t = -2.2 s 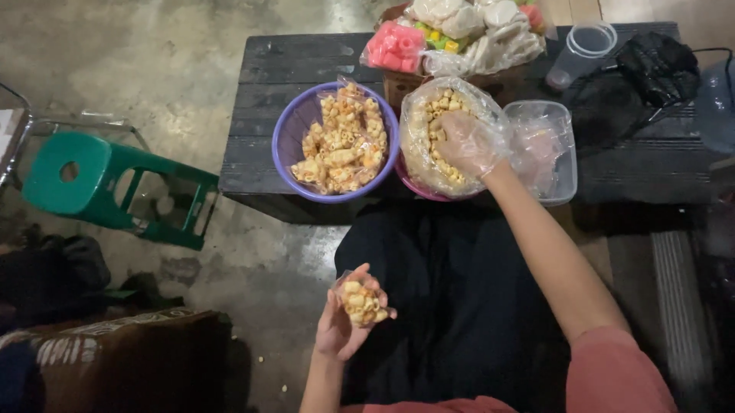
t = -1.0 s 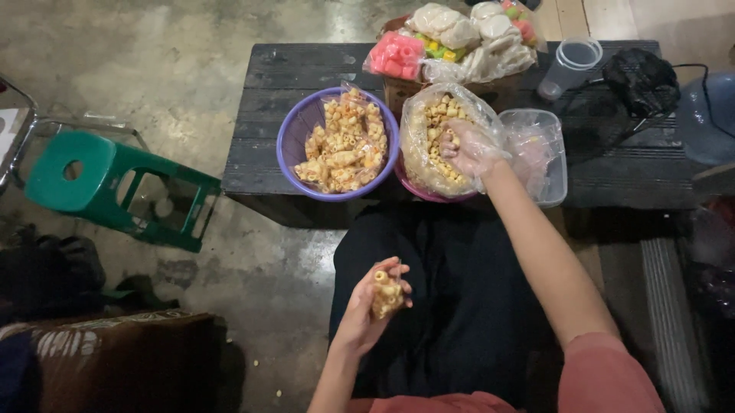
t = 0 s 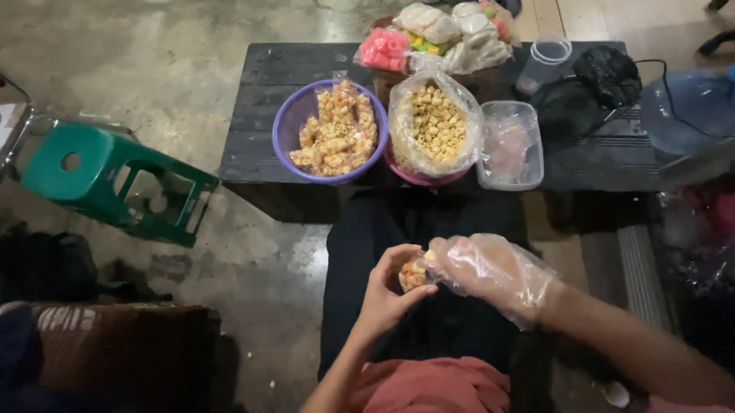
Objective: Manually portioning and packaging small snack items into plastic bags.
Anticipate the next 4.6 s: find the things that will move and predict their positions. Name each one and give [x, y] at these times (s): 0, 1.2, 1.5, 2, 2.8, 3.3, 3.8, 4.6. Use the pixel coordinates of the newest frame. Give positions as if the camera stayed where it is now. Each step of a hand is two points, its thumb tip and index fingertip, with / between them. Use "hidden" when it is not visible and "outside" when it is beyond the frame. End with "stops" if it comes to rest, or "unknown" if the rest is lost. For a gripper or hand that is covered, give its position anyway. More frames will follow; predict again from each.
small clear bag of snacks: [413, 274] [424, 306] [430, 300] [420, 294] [420, 298] [409, 285] [351, 176] [348, 96]
left hand: [436, 292]/[417, 248] [450, 323]/[434, 274] [453, 322]/[435, 272] [436, 311]/[422, 270] [424, 295]/[426, 273] [412, 284]/[408, 273] [352, 167]/[349, 168] [362, 112]/[358, 92]
right hand: [457, 238]/[458, 246] [435, 286]/[418, 265] [454, 282]/[433, 253] [435, 305]/[431, 281] [441, 302]/[431, 295] [438, 292]/[442, 286] [469, 257]/[464, 257] [486, 235]/[481, 233]

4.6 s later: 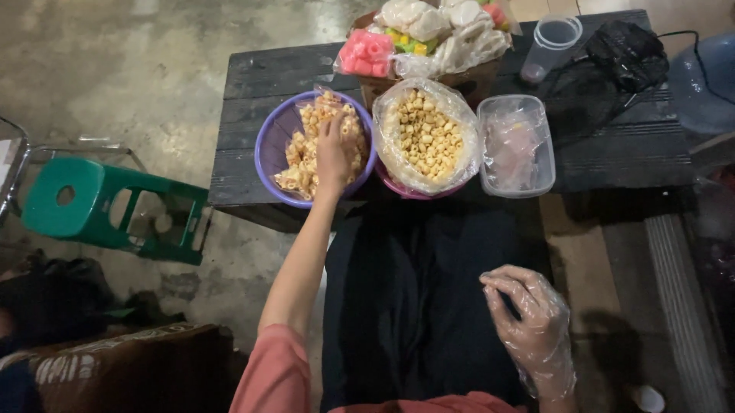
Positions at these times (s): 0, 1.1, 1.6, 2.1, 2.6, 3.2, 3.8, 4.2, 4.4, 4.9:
small empty clear plastic bag: hidden hidden hidden [495, 244] [462, 316] [443, 317] [438, 303] [462, 283] [462, 269] [430, 260]
left hand: [350, 132]/[344, 111] [449, 246]/[452, 239] [447, 247]/[451, 244] [506, 288]/[507, 240] [448, 306]/[472, 279] [440, 309]/[458, 294] [445, 290]/[445, 283] [458, 289]/[465, 277] [444, 268]/[456, 246] [426, 260]/[427, 248]
right hand: [490, 283]/[483, 282] [509, 110]/[522, 109] [524, 114]/[521, 113] [512, 243]/[509, 225] [463, 313]/[468, 296] [454, 321]/[456, 309] [469, 314]/[459, 301] [465, 309]/[457, 302] [482, 291]/[478, 290] [521, 155]/[527, 157]

